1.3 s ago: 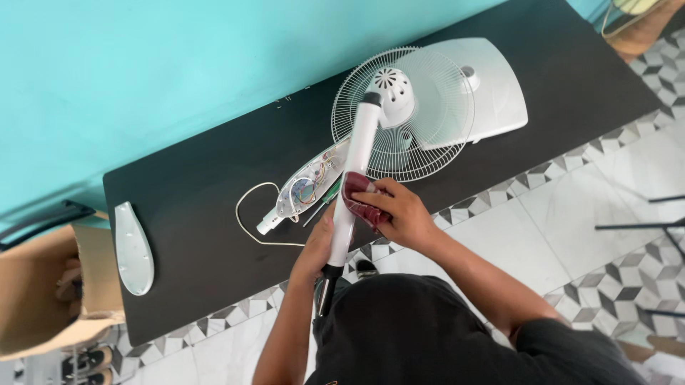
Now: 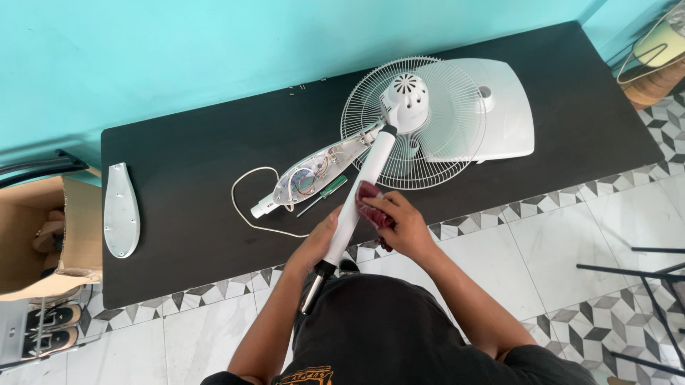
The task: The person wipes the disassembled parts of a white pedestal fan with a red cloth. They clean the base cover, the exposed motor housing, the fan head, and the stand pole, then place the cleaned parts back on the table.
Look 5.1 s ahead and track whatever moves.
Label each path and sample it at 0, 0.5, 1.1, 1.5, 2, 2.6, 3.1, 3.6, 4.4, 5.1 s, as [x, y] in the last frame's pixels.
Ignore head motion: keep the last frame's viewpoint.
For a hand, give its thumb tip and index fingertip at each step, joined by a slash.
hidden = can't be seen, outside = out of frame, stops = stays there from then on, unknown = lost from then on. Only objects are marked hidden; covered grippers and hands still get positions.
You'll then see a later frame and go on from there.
white fan stand pole: [353, 212] [344, 213] [352, 223] [355, 218] [355, 222] [358, 215] [359, 211] [355, 218] [338, 215] [336, 207]
red cloth: [371, 206] [361, 211] [359, 236] [388, 199] [385, 207] [356, 239] [357, 238] [371, 223] [378, 177] [368, 171]
left hand: [334, 213]/[350, 206] [323, 210]/[345, 204] [331, 217]/[353, 215] [347, 231]/[352, 213] [350, 268]/[353, 217] [340, 264]/[348, 218] [342, 263]/[348, 216] [350, 266]/[350, 225] [334, 253]/[330, 208] [328, 251]/[325, 206]
right hand: [377, 228]/[363, 203] [368, 232]/[355, 208] [366, 255]/[352, 232] [389, 220]/[381, 192] [386, 231]/[376, 202] [373, 255]/[354, 230] [369, 258]/[352, 229] [385, 242]/[368, 213] [382, 201]/[373, 169] [376, 193]/[363, 162]

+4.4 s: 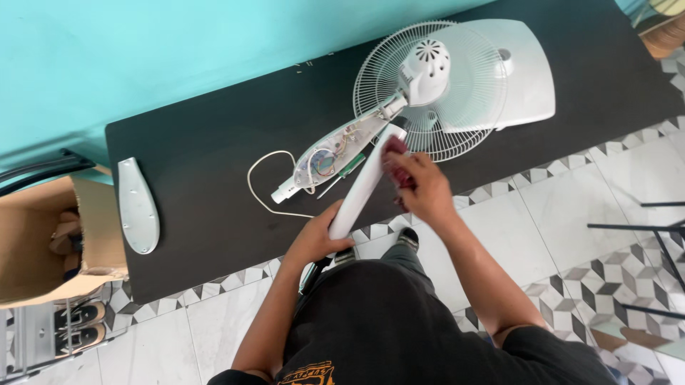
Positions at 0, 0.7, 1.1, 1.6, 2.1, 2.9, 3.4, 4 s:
red cloth: [396, 164] [385, 159] [371, 182] [350, 218] [362, 199] [357, 206] [352, 212] [361, 200]
left hand: [352, 243]/[345, 197] [346, 242]/[341, 195] [344, 244]/[341, 196] [340, 241]/[340, 198] [342, 241]/[343, 205] [340, 242]/[340, 209] [335, 238]/[340, 200] [339, 243]/[343, 207]
right hand: [401, 189]/[390, 157] [395, 181]/[380, 150] [378, 201]/[364, 174] [365, 232]/[342, 215] [370, 218]/[354, 191] [365, 222]/[348, 199] [361, 227]/[343, 205] [367, 217]/[354, 194]

